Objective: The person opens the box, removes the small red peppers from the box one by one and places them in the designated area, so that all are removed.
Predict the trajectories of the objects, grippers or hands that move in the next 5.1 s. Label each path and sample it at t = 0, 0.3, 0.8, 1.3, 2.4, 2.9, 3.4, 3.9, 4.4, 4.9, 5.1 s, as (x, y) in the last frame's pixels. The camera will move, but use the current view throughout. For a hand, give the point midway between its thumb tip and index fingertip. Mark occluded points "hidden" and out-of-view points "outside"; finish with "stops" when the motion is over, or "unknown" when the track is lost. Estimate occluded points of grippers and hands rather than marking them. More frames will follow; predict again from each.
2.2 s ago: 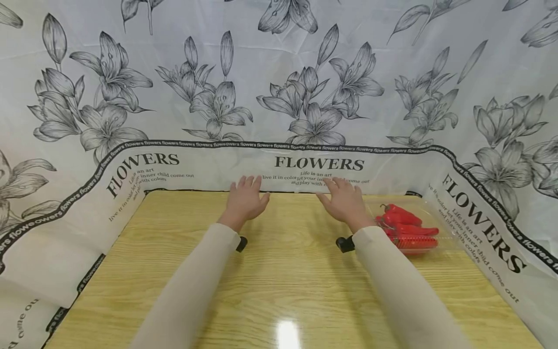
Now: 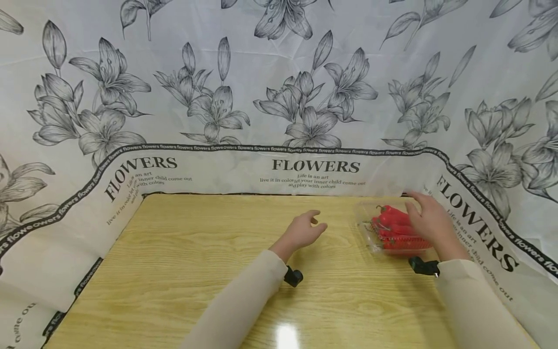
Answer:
clear plastic clamshell box: (398, 227) (398, 227) (398, 227) (398, 227) (398, 227) (399, 227) (395, 228) (382, 226) (359, 224) (334, 222) (326, 223)
red pepper: (408, 244) (408, 244) (408, 244) (408, 244) (408, 244) (408, 244) (403, 246) (389, 242) (363, 240) (338, 238) (330, 238)
left hand: (331, 216) (338, 222) (352, 229) (364, 235) (376, 239) (376, 237) (371, 238) (353, 233) (328, 231) (305, 228) (296, 228)
right hand: (414, 194) (427, 196) (444, 202) (455, 208) (461, 232) (456, 238) (451, 240) (435, 237) (408, 231) (385, 232) (378, 232)

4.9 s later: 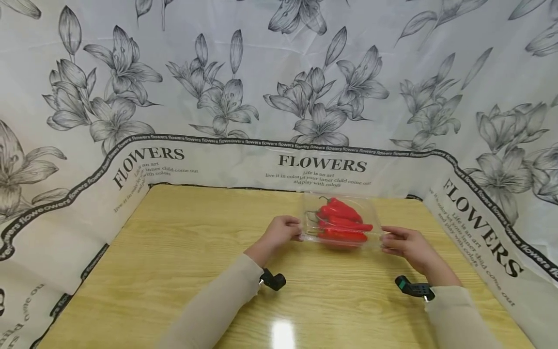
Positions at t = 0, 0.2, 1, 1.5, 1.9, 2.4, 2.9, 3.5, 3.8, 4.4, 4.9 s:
clear plastic clamshell box: (340, 220) (332, 220) (298, 220) (287, 223) stops
red pepper: (343, 236) (335, 236) (299, 237) (289, 240) stops
left hand: (310, 225) (302, 224) (265, 227) (253, 230) (252, 232) (252, 229) (252, 233) (250, 237) (251, 239) stops
right hand: (390, 232) (383, 232) (346, 233) (336, 235) (335, 237) (334, 238) (334, 248) stops

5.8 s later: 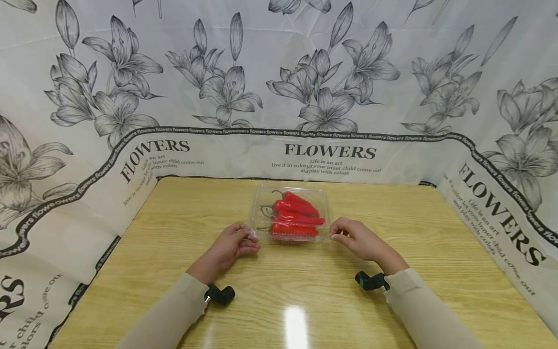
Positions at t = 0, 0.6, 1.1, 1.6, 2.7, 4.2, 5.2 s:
clear plastic clamshell box: (290, 214) (291, 215) (291, 214) (292, 213) (294, 206) (293, 198) (291, 201)
left hand: (260, 230) (261, 230) (260, 230) (261, 228) (262, 210) stops
right hand: (339, 237) (339, 235) (342, 231) (345, 216) (346, 181) (338, 165) (333, 168)

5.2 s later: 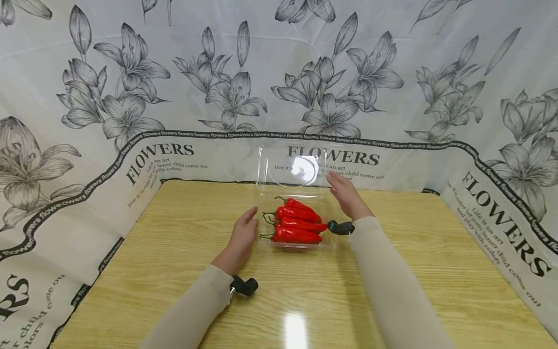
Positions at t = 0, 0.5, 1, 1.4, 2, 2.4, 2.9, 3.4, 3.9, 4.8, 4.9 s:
right hand: (337, 174) (339, 176) (336, 184) (330, 194) (318, 208) (313, 220) (304, 229) (300, 234) stops

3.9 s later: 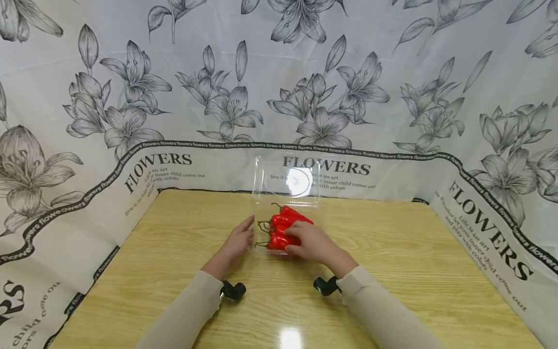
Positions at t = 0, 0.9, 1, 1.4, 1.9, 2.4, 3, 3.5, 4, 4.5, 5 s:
red pepper: (288, 242) (289, 239) (290, 239) (295, 232) (310, 224) (332, 217) (354, 213) (371, 218) (386, 222) (399, 227) (405, 231)
right hand: (293, 242) (295, 241) (296, 239) (301, 232) (316, 224) (337, 216) (360, 213) (377, 216) (393, 222) (407, 227) (413, 231)

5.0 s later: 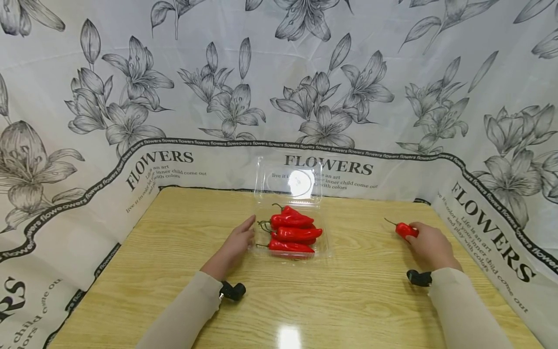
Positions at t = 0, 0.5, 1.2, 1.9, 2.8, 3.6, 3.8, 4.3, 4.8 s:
red pepper: (408, 232) (409, 233) (407, 233) (423, 241) stops
right hand: (415, 231) (417, 234) (412, 232) (383, 220) (356, 221) (330, 225) (322, 226) (308, 232) (301, 233)

